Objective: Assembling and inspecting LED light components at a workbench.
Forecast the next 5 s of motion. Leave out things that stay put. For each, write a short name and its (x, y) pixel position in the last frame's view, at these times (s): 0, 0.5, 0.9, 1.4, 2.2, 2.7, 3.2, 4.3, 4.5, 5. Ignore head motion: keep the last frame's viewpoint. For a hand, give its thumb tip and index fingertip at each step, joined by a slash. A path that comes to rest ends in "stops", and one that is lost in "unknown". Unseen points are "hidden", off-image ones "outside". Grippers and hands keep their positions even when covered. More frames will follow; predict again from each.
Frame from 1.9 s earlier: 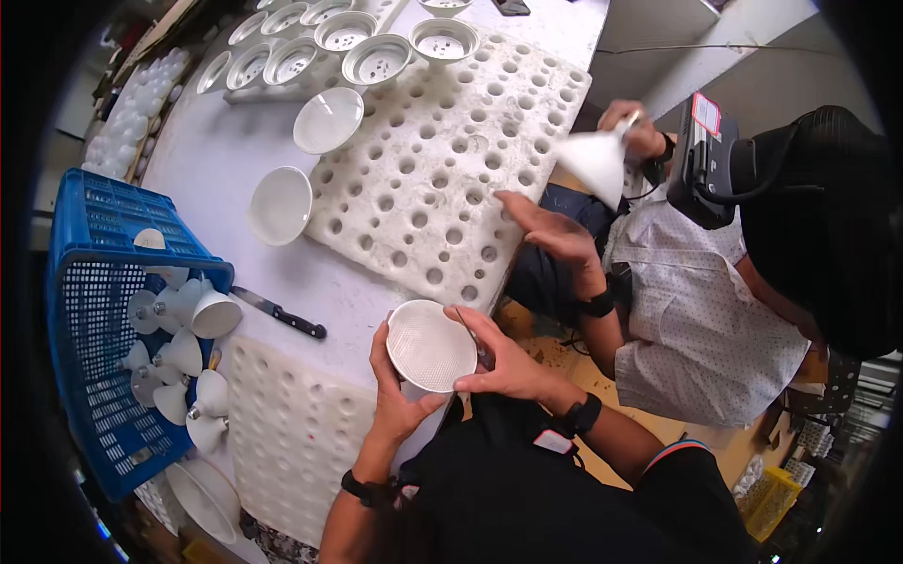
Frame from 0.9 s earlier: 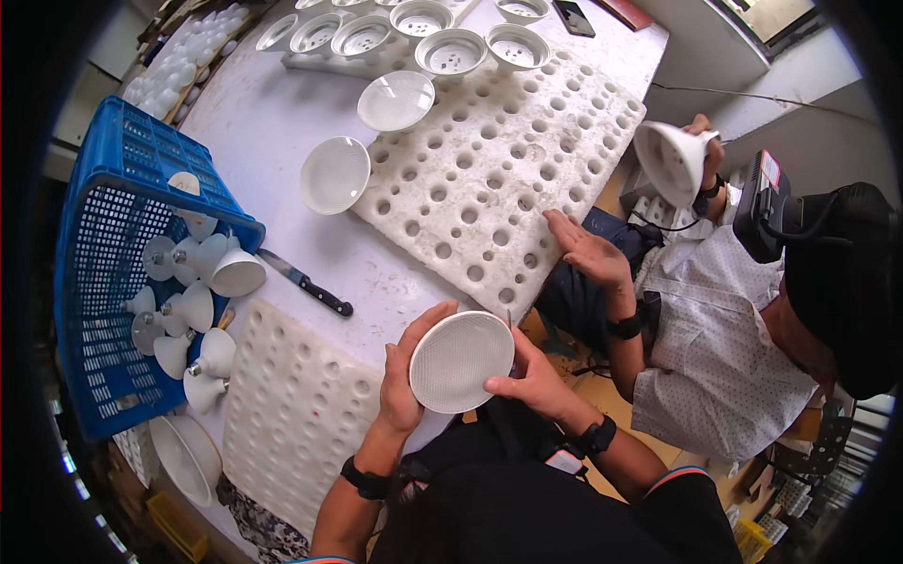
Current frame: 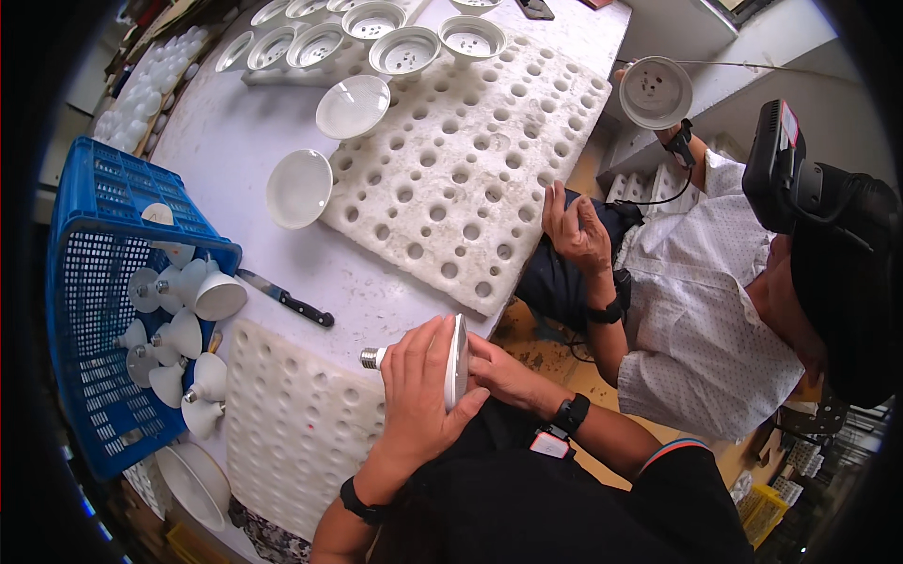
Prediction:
white LED reflector bulb: (440, 362) (440, 363) (434, 352) (403, 189) stops
white LED reflector bulb: hidden hidden hidden hidden (186, 338) (186, 338) (186, 338) (254, 466) (278, 486) (301, 515)
white LED reflector bulb: hidden hidden hidden hidden hidden (122, 415) (140, 377) stops
clear round lens cover: hidden hidden hidden hidden hidden hidden hidden (263, 456) (286, 472) (299, 500)
thin metal prying tool: (475, 318) (468, 317) (462, 316) (493, 227) (320, 391) (248, 465) hidden (251, 440) (284, 468) (314, 489)
left hand: (486, 394)/(448, 325) (462, 379)/(410, 316) (448, 356)/(404, 303) (424, 243)/(390, 205) (277, 460)/(269, 444) (157, 372)/(150, 372) (144, 361)/(138, 358) (254, 488)/(260, 467) (303, 510)/(269, 481) (332, 523)/(264, 492)
right hand: (463, 357)/(443, 334) (452, 336)/(436, 351) (455, 328)/(439, 333) (473, 245)/(479, 222) unknown

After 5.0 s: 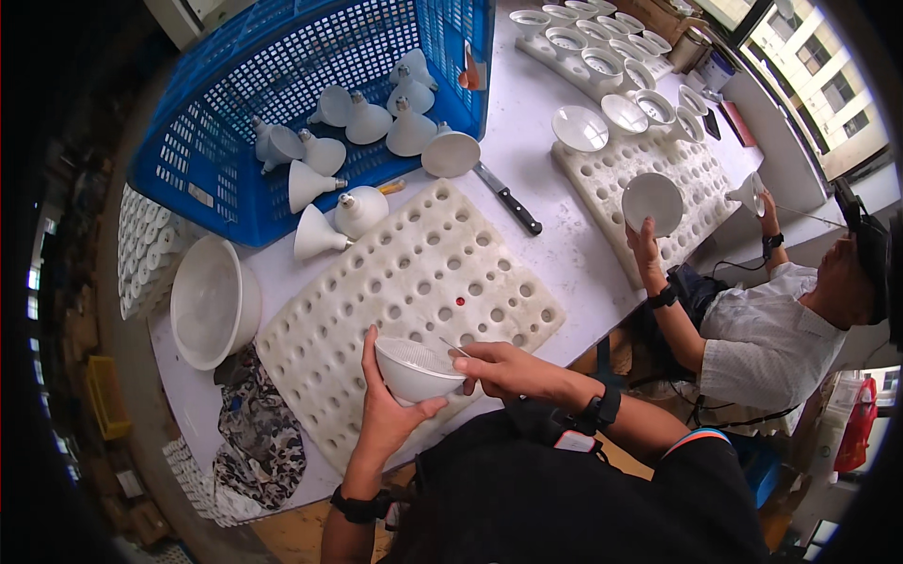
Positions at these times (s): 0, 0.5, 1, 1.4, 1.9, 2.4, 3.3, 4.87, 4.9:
white LED reflector bulb: (415, 372) (402, 385) (415, 397) (421, 392) (442, 398) (439, 405) (426, 397) (439, 400) (438, 400)
clear round lens cover: (420, 357) (404, 365) (417, 379) (424, 377) (444, 377) (440, 385) (432, 374) (445, 394) (444, 394)
thin metal prying tool: (456, 348) (463, 341) (460, 361) (488, 390) (466, 371) (471, 384) (486, 371) (480, 407) (480, 407)
left hand: (444, 401)/(371, 330) (393, 401)/(375, 344) (417, 420)/(389, 352) (435, 425)/(388, 347) (426, 396)/(422, 365) (392, 392)/(451, 397) (376, 373)/(400, 353) (464, 428)/(409, 373) (463, 428)/(409, 373)
right hand: (455, 364)/(450, 368) (454, 379)/(447, 361) (458, 395)/(446, 379) (470, 401)/(460, 385) (463, 387)/(450, 375) (471, 401)/(450, 378) (475, 387)/(460, 370) (502, 425)/(481, 400) (502, 425)/(481, 400)

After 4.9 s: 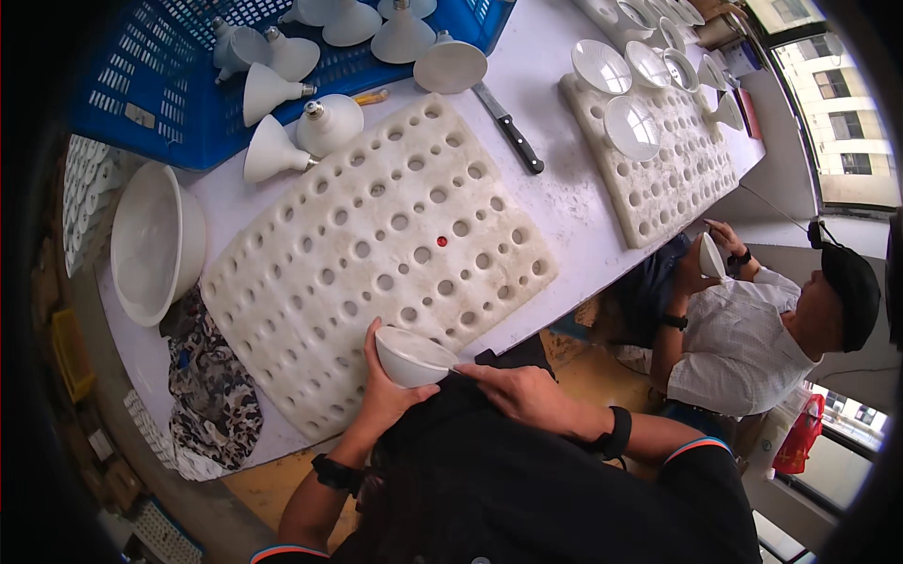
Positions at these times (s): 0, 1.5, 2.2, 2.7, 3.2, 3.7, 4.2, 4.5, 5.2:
white LED reflector bulb: (412, 360) (436, 376) (436, 354) (455, 364) (415, 316) (561, 238) (758, 54) (710, 36) (683, 44)
clear round lens cover: (416, 348) (446, 326) (464, 281) (164, 233) hidden hidden hidden hidden hidden
thin metal prying tool: (460, 371) (494, 313) (498, 265) (216, 238) (443, 267) hidden hidden hidden hidden
left hand: (437, 389)/(375, 321) (449, 398)/(396, 322) (420, 342)/(401, 328) (434, 348)/(430, 337) (401, 329)/(375, 287) (482, 293)/(461, 242) (416, 286)/(405, 275) (391, 300)/(381, 300) (418, 301)/(411, 303)
right hand: (483, 393)/(461, 363) (490, 323)/(491, 312) (496, 278)/(493, 280) (208, 256)/(225, 237) (450, 275)/(444, 294) (578, 234)/(562, 231) (736, 71)/(732, 71) (700, 57)/(696, 57) (680, 66)/(681, 73)

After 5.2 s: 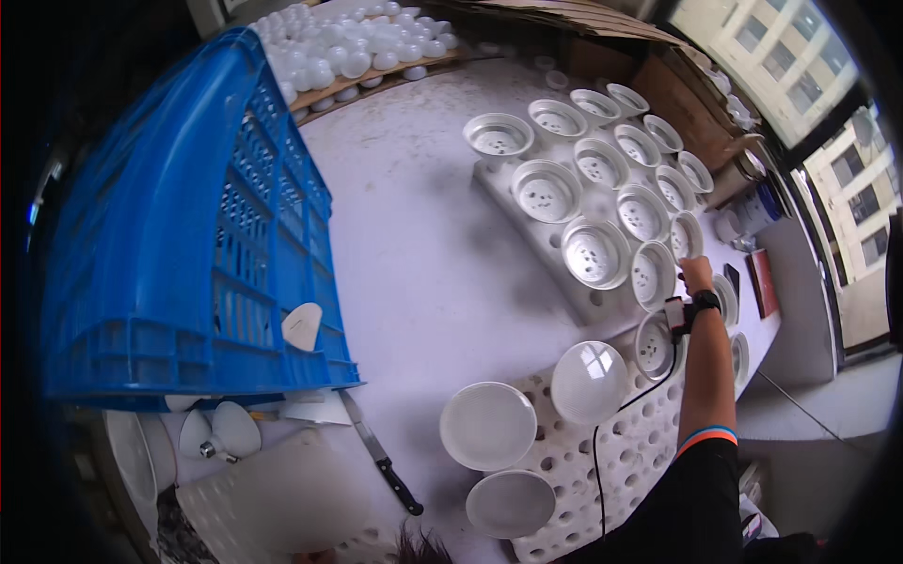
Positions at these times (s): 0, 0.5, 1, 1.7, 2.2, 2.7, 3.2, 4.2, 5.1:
white LED reflector bulb: (686, 238) (693, 259) stops
white LED reflector bulb: (180, 307) (180, 307) (180, 307) (181, 282) (190, 340) (276, 557) outside outside outside
clear round lens cover: hidden hidden hidden hidden hidden (281, 558) outside outside outside
thin metal prying tool: hidden hidden (394, 448) hidden hidden (302, 558) outside outside outside
left hand: (333, 554)/(329, 551) (341, 543)/(344, 543) (202, 437)/(207, 435) (186, 318)/(186, 310) (173, 328)/(170, 318) outside/(240, 529) outside outside outside
right hand: (682, 260)/(684, 266) (708, 218)/(701, 213) (391, 458)/(380, 448) (332, 480)/(333, 468) (337, 479)/(332, 471) outside/(291, 530) outside outside outside

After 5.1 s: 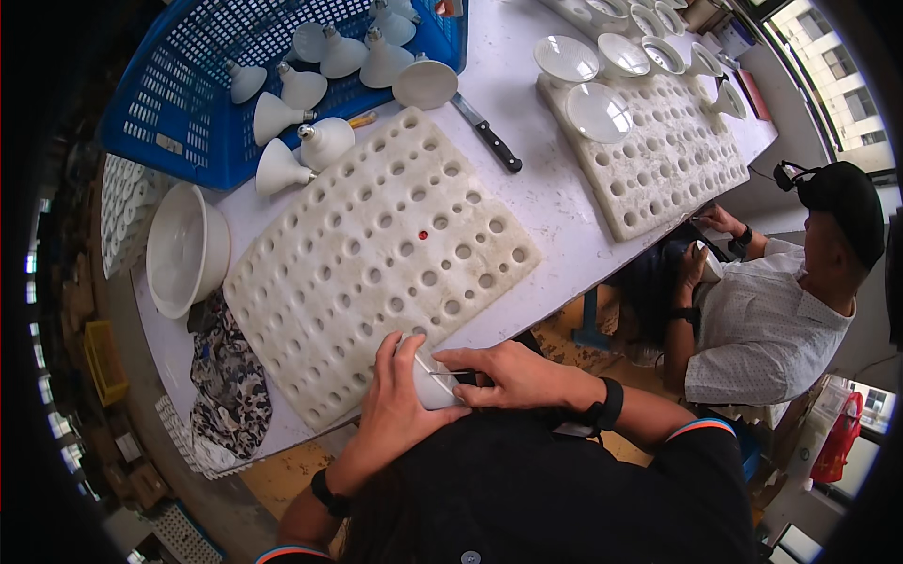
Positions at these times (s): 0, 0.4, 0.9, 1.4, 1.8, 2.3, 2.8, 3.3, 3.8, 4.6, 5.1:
white LED reflector bulb: (430, 382) (420, 374) (422, 375) (433, 392) (434, 395) (399, 360) (384, 356) (394, 349) (403, 346) (419, 353) (419, 357)
clear round lens cover: (440, 374) (428, 364) (428, 371) (442, 392) (443, 395) (399, 359) (379, 332) (392, 326) (403, 329) (423, 341) (423, 347)
thin metal prying tool: (460, 372) (459, 372) (462, 386) (453, 360) (459, 348) (466, 333) (448, 319) (455, 312) (451, 325) (466, 354) (458, 365)
left hand: (459, 408)/(419, 336) (448, 397)/(403, 329) (447, 409)/(395, 333) (458, 437)/(417, 351) (458, 443)/(425, 373) (363, 394)/(368, 318) (321, 338)/(387, 311) (344, 335)/(370, 314) (388, 335)/(370, 313) (445, 376)/(383, 318) (446, 384)/(384, 323)
right hand: (463, 394)/(441, 359) (457, 393)/(434, 352) (468, 411)/(443, 370) (461, 420)/(434, 333) (462, 413)/(439, 339) (460, 364)/(440, 334) (436, 338)/(424, 309) (438, 334)/(433, 310) (440, 341)/(436, 330) (498, 372)/(471, 345) (481, 385)/(457, 357)

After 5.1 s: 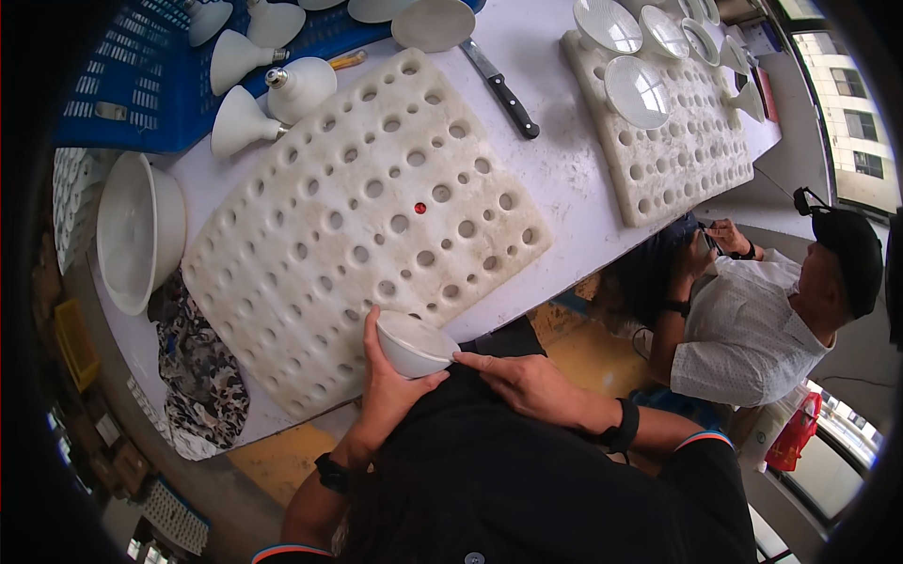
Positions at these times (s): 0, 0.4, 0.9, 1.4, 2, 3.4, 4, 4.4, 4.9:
white LED reflector bulb: (413, 347) (415, 346) (424, 342) (429, 337) (430, 332) (425, 330) (425, 327) (441, 316) (441, 326)
clear round lens cover: (418, 336) (419, 337) (430, 327) (436, 322) (438, 315) (431, 315) (432, 313) (451, 301) (447, 288)
thin metal prying tool: (461, 361) (464, 366) (471, 351) (463, 330) (475, 329) (473, 336) (469, 339) (486, 319) (498, 293)
left hand: (444, 375)/(373, 309) (442, 379)/(377, 311) (441, 370)/(391, 294) (442, 373)/(398, 290) (446, 367)/(401, 284) (437, 350)/(393, 278) (437, 351)/(395, 275) (442, 341)/(407, 269) (447, 354)/(410, 279)
right hand: (486, 382)/(460, 353) (489, 377)/(457, 352) (485, 367)/(465, 344) (483, 354)/(472, 336) (484, 344)/(478, 329) (492, 356)/(477, 329) (490, 357)/(466, 332) (496, 335)/(482, 311) (499, 304)/(488, 284)

